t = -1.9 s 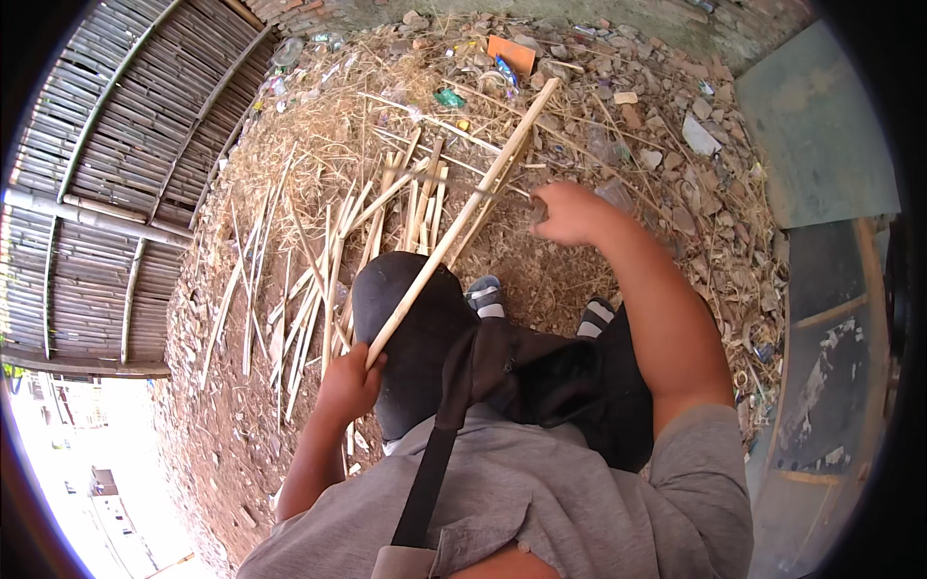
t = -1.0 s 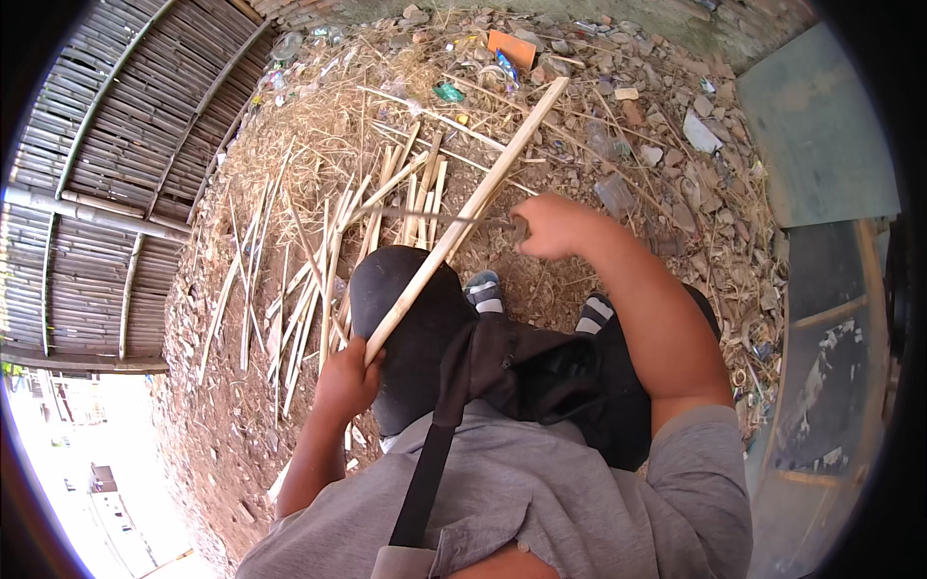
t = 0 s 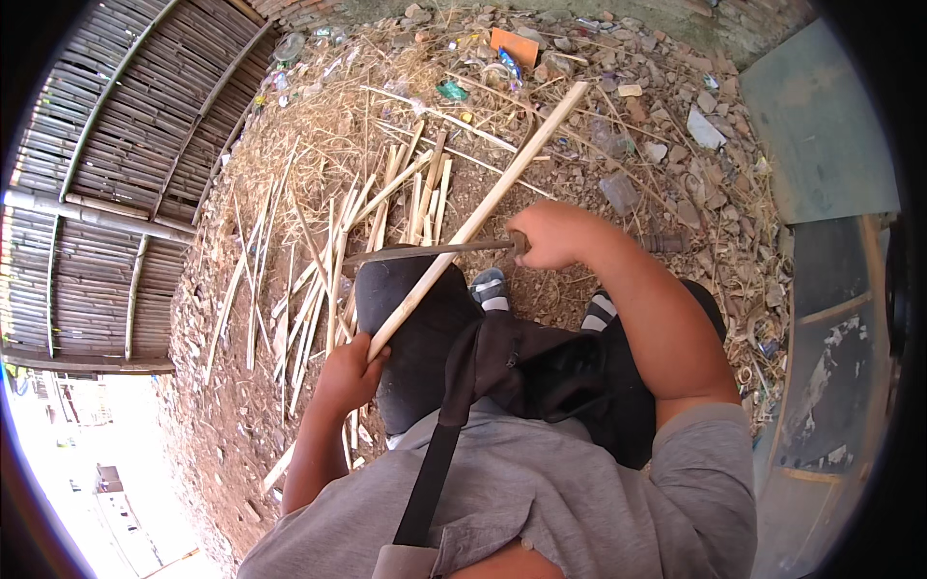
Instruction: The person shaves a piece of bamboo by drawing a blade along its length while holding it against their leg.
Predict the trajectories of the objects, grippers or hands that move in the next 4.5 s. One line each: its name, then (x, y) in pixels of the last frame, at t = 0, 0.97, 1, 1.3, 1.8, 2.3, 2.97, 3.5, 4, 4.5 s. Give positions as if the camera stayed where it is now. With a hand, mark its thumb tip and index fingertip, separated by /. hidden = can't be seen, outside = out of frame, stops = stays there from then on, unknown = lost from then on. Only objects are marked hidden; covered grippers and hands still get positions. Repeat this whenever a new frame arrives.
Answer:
machete: (435, 250) (480, 194) (494, 169) (446, 227) (453, 227) (459, 221) (508, 159) (483, 182) (465, 201) (466, 193)
right hand: (527, 265)/(523, 244) (552, 230)/(548, 214) (558, 222)/(554, 207) (541, 243)/(533, 229) (540, 244)/(540, 228) (541, 240)/(536, 225) (559, 214)/(560, 205) (545, 217)/(542, 211) (545, 233)/(540, 221) (544, 226)/(544, 213)

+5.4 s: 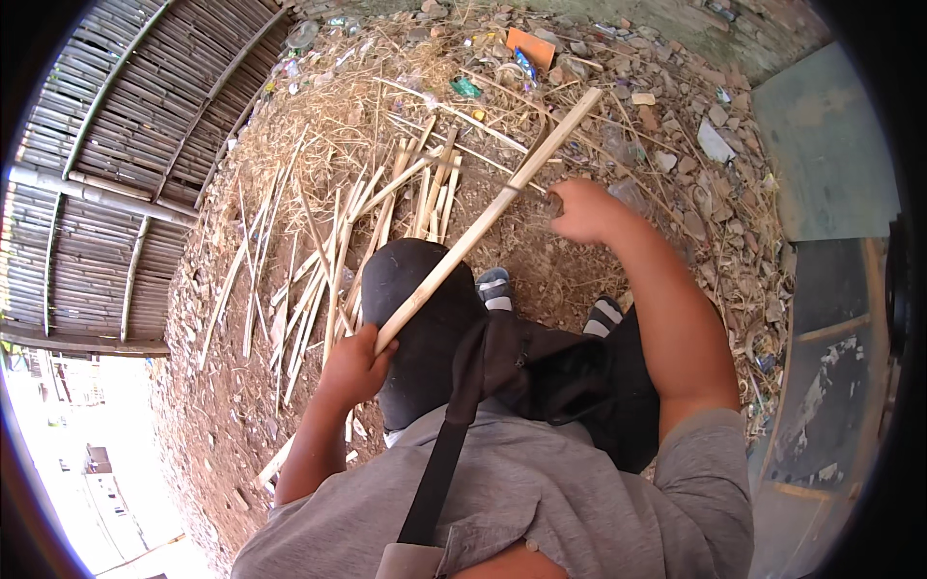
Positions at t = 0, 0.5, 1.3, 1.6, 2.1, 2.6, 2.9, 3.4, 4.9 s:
machete: (495, 179) (508, 164) (500, 172) (478, 188) (479, 189) (476, 193) (523, 149) (524, 146) (457, 218)
right hand: (556, 223)/(556, 211) (564, 216)/(564, 203) (565, 221)/(564, 207) (558, 228)/(556, 214) (563, 228)/(560, 215) (557, 234)/(555, 219) (574, 204)/(575, 195) (575, 212)/(580, 193) (557, 234)/(549, 222)

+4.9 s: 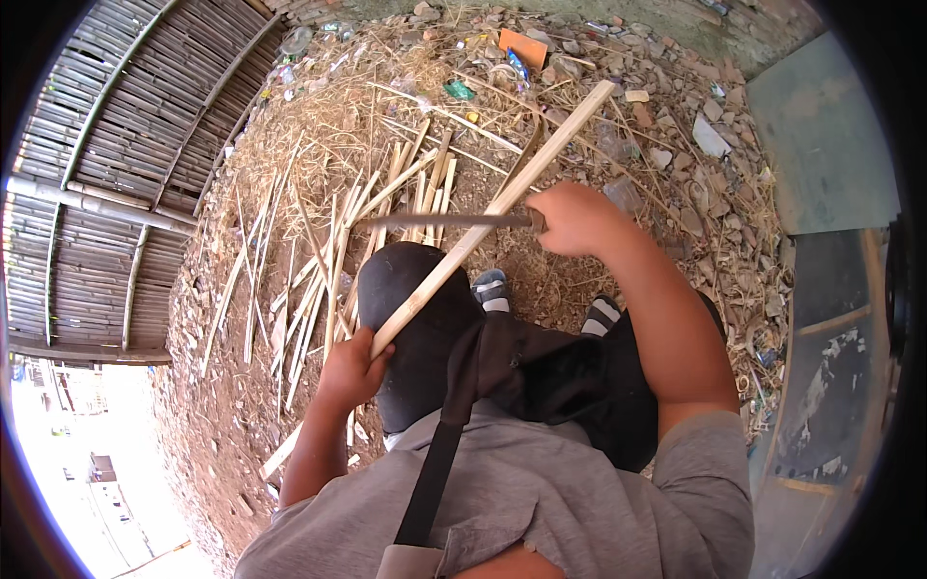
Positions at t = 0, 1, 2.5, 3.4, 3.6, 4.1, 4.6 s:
machete: (452, 220) (452, 234) (483, 192) (448, 246) (522, 144) (527, 131) (527, 129)
right hand: (552, 234)/(544, 222) (550, 246)/(547, 235) (559, 227)/(559, 215) (540, 256)/(537, 227) (570, 207)/(573, 185) (576, 197)/(588, 184) (578, 190)/(586, 175)

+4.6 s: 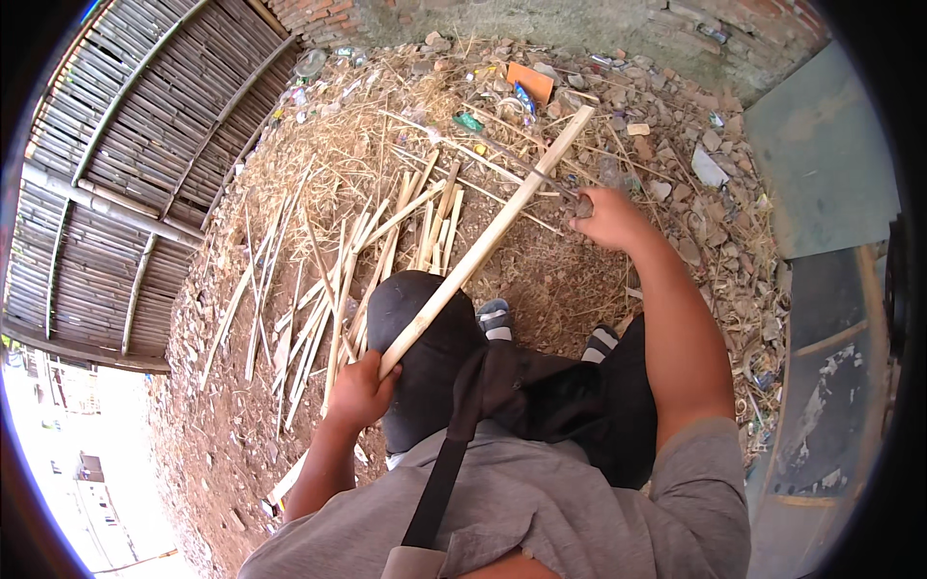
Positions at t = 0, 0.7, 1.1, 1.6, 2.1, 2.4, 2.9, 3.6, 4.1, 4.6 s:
machete: (527, 165) (462, 253) (507, 175) (509, 178) (487, 193) (504, 202) (512, 189) (487, 222) stops
right hand: (575, 223)/(582, 209) (542, 270)/(543, 255) (565, 233)/(570, 217) (560, 239)/(566, 222) (550, 250)/(554, 235) (554, 256)/(558, 239) (555, 252)/(563, 238) (545, 262)/(546, 246) stops

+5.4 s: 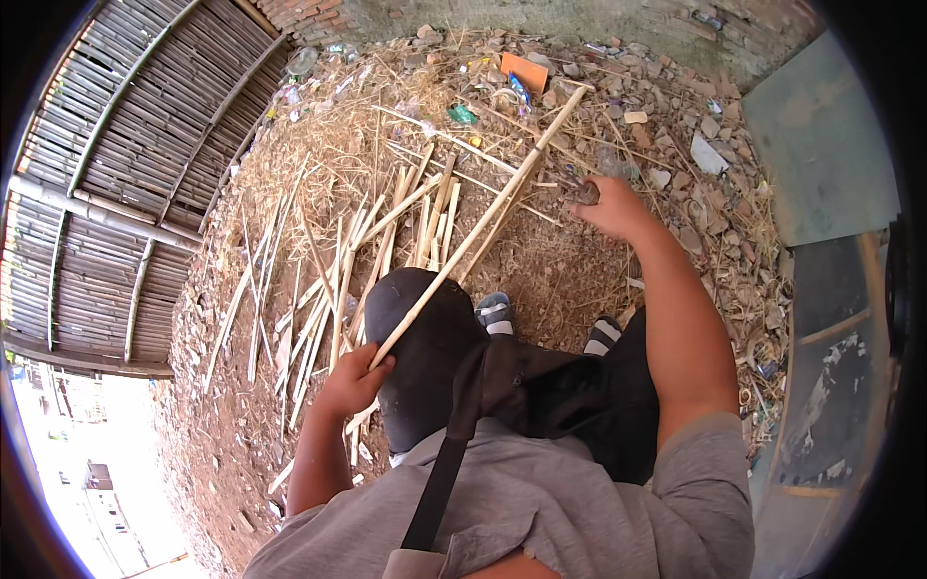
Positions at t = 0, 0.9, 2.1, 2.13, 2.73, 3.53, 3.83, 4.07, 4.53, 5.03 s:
machete: (539, 153) (473, 221) (514, 169) (503, 175) (449, 252) (540, 162) (467, 244) (503, 174) (527, 151) (520, 157)
right hand: (568, 212)/(577, 200) (546, 249)/(554, 237) (559, 226)/(565, 212) (554, 234)/(558, 219) (543, 262)/(540, 250) (584, 222)/(584, 214) (543, 263)/(545, 242) (557, 239)/(564, 223) (565, 220)/(571, 211) (560, 223)/(567, 211)

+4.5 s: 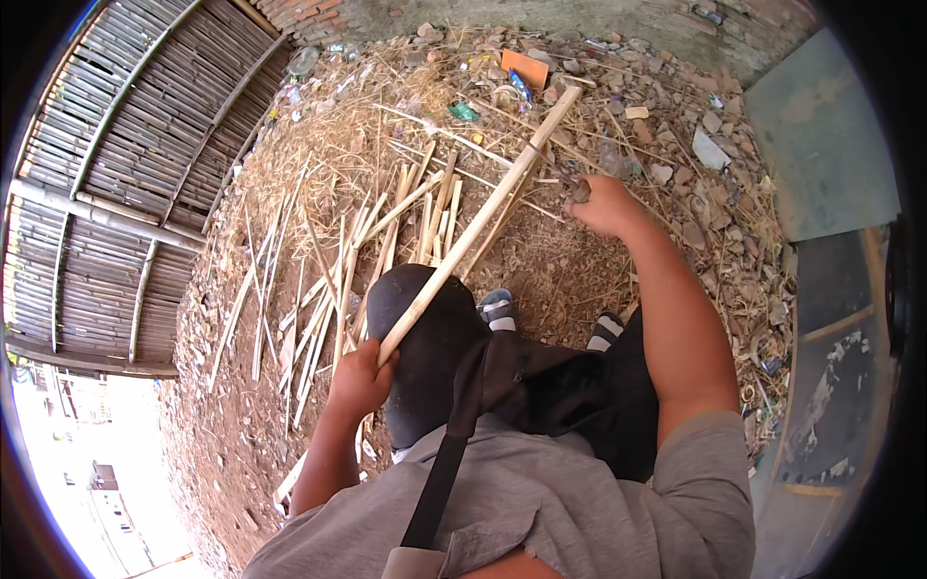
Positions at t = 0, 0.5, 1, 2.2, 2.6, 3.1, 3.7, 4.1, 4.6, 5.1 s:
machete: (529, 146) (522, 152) (506, 155) (478, 180) (518, 150) (523, 144) (518, 159) (505, 162) (485, 187) (469, 221)
right hand: (567, 215)/(573, 206) (562, 218)/(569, 207) (556, 223)/(562, 212) (555, 230)/(555, 220) (567, 211)/(569, 204) (566, 214)/(570, 203) (566, 216)/(569, 203) (558, 225)/(557, 210) (551, 239)/(546, 223) (542, 250)/(547, 235)

